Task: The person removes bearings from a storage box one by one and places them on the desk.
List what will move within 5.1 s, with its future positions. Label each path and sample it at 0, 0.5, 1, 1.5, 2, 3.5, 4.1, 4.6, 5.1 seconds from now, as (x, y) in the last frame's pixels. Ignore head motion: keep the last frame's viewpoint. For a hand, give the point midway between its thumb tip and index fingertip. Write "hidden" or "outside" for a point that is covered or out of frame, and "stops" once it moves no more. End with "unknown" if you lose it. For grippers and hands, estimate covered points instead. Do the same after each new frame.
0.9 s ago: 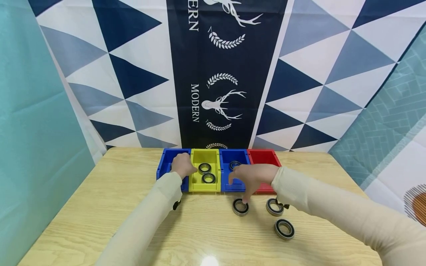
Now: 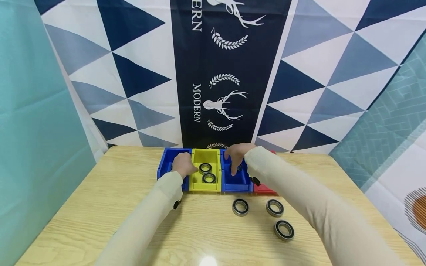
black and silver bearing: (238, 167) (238, 167) (235, 170) (234, 174) (235, 176) (234, 174) (235, 182) (239, 198) (246, 218)
right hand: (236, 167) (234, 167) (236, 171) (234, 173) (233, 170) (236, 179) (236, 185) (240, 201) (246, 223)

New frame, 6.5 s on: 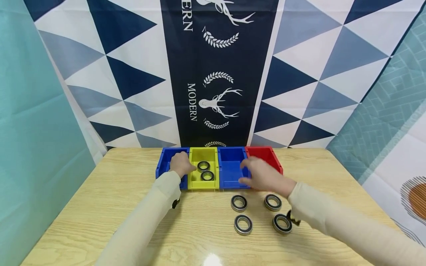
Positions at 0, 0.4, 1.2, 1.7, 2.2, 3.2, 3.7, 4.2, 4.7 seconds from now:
left hand: (199, 166) (199, 167) (199, 166) (199, 167) (211, 161) (221, 174) (221, 176) stops
right hand: (247, 176) (253, 162) (251, 161) stops

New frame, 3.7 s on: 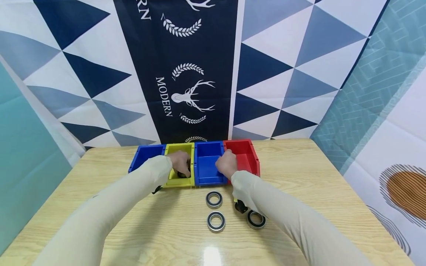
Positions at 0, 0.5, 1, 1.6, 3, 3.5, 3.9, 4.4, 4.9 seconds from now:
black and silver bearing: (183, 173) (182, 173) (181, 173) (182, 173) (183, 171) (180, 183) (180, 195) (182, 201) (184, 199)
left hand: (196, 173) (195, 173) (194, 173) (192, 172) (193, 176) (195, 184) (193, 198) (194, 205) (197, 201)

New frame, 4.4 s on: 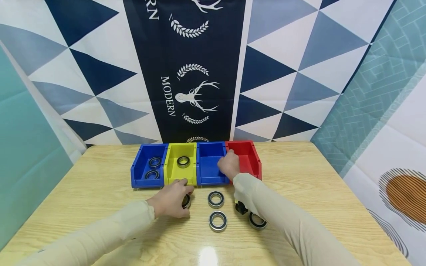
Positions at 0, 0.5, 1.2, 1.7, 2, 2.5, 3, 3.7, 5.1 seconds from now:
left hand: (197, 204) (199, 201) (198, 201) (197, 185) (195, 175) (195, 163) (196, 156) (197, 164) (197, 164)

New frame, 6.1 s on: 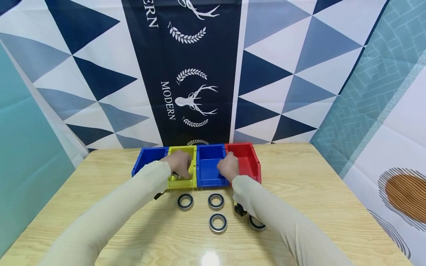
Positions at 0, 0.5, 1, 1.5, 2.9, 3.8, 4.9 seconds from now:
black and silver bearing: (178, 171) (183, 176) (180, 192) (182, 211) (186, 223) (184, 222) (184, 221)
left hand: (194, 174) (193, 183) (189, 198) (191, 217) (199, 227) (191, 224) (156, 188)
right hand: (231, 159) (231, 159) (231, 158) (231, 158) (231, 158) (231, 158) (210, 148)

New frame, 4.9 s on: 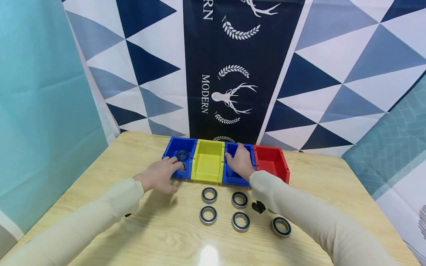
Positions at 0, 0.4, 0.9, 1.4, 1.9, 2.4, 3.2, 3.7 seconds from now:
left hand: (186, 179) (189, 164) (193, 161) (194, 160) (194, 162) stops
right hand: (240, 147) (225, 159) (231, 157) stops

